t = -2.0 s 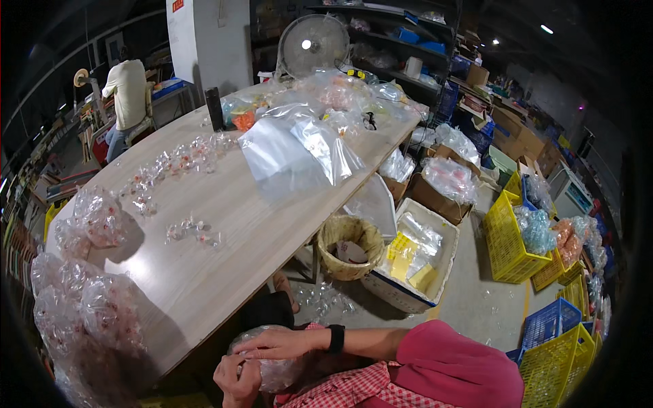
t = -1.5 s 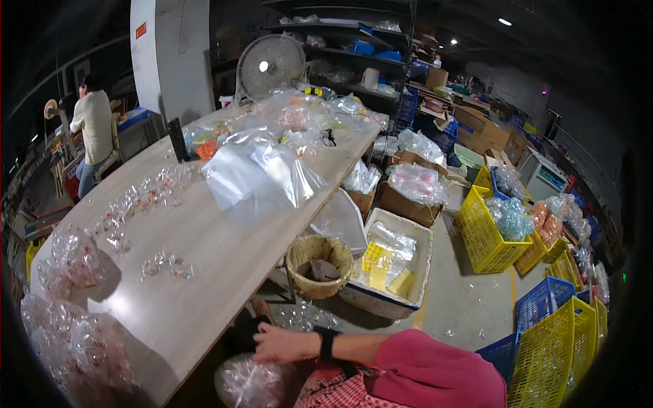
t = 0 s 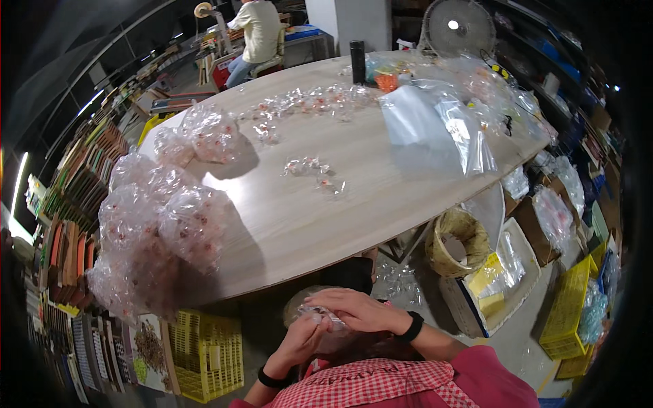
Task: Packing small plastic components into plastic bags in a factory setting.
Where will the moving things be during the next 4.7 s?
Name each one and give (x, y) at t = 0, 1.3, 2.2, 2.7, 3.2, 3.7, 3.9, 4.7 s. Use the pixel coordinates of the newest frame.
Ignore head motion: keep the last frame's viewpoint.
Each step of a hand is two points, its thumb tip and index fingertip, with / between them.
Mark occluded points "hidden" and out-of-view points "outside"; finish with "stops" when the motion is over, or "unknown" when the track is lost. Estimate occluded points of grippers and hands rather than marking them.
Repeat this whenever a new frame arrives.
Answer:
clear bag filled with small components: (324, 318) (331, 318) (330, 312) (335, 317) (262, 155) (257, 145) stops
left hand: (327, 323)/(328, 327) (327, 322)/(328, 322) (325, 333)/(326, 330) (331, 325)/(346, 307) (212, 154)/(211, 133) (291, 376)/(292, 364) (285, 397)/(286, 390) (290, 317)/(297, 309)
right hand: (333, 314)/(314, 303) (332, 318)/(313, 303) (336, 303)/(342, 299) (354, 297)/(354, 295) (413, 286)/(411, 291) (435, 353)/(436, 346) (438, 394)/(439, 380) (465, 304)/(455, 295)

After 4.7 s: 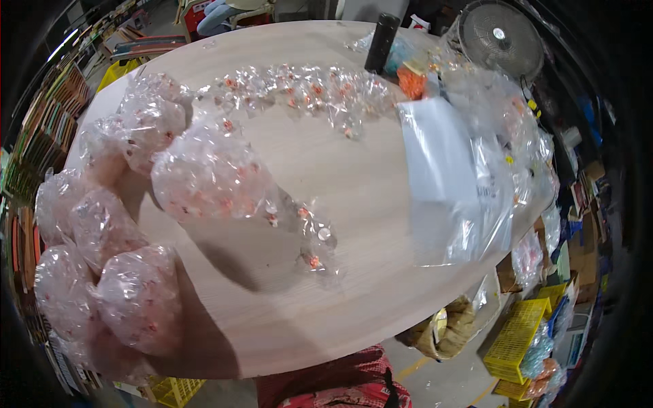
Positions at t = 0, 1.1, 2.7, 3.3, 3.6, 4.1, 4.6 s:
clear bag filled with small components: (209, 175) (183, 162) (168, 206) stops
small orange and white component: hidden hidden (344, 50) (321, 76) (324, 85) (282, 75) (177, 133)
pile of small wrapped components: (301, 92) (301, 92) (301, 92) (307, 128) (326, 147) (326, 120) (326, 120)
left hand: (258, 364)/(263, 352) (279, 147)/(284, 116) (243, 89)/(242, 88) (254, 92)/(250, 85) (302, 114)/(301, 104) (286, 78)/(278, 83) (174, 142)/(181, 147)
right hand: (433, 383)/(426, 365) outside (345, 58)/(344, 45) (326, 78)/(325, 74) (328, 83)/(325, 81) (294, 84)/(289, 70) (181, 137)/(179, 124)

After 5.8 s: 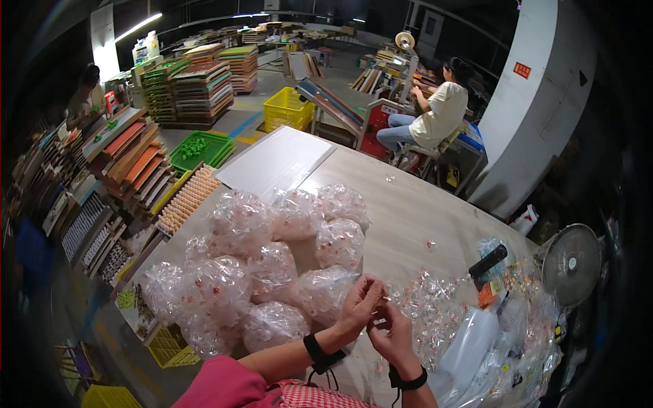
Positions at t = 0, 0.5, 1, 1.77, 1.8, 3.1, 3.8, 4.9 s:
small orange and white component: (382, 300) (402, 302) (388, 309) (378, 327) (379, 328) (381, 324) (376, 319) (479, 152)
left hand: (377, 283)/(380, 290) (395, 305)/(402, 292) (394, 307)/(395, 300) (379, 312)/(380, 308) (380, 312)/(380, 308) (382, 308)/(383, 305) (367, 292)/(366, 291) (358, 277)/(355, 281)
right hand: (371, 322)/(374, 307) (395, 313)/(393, 307) (396, 311)/(389, 298) (387, 310)/(375, 308) (387, 311)/(376, 309) (382, 313)/(378, 305) (379, 309)/(374, 302) (479, 145)/(479, 146)

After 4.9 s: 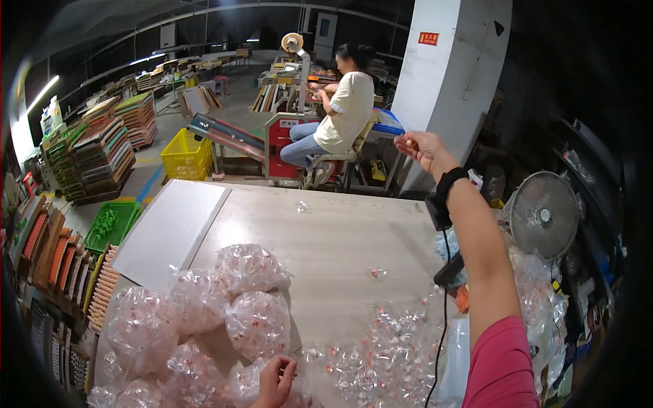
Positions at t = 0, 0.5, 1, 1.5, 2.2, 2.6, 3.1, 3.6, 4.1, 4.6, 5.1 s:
clear bag filled with small components: (252, 386) hidden hidden hidden (281, 390) (285, 386) (279, 391) stops
small orange and white component: (407, 142) (355, 206) (351, 189) hidden hidden hidden hidden hidden hidden hidden hidden
empty clear plastic bag: (493, 385) (493, 385) (493, 385) (493, 385) (493, 385) (493, 385) (493, 385) (493, 385) (492, 392) (478, 404) (485, 394)
left hand: (294, 363)/(293, 365) (287, 368)/(289, 370) (281, 380)/(283, 379) (279, 378)/(280, 380) (269, 354)/(271, 359) (272, 336)/(274, 342) outside outside outside outside outside
right hand: (405, 132)/(405, 134) (354, 199)/(353, 199) (348, 183)/(347, 185) (354, 177)/(352, 173) (492, 314)/(489, 272) unknown

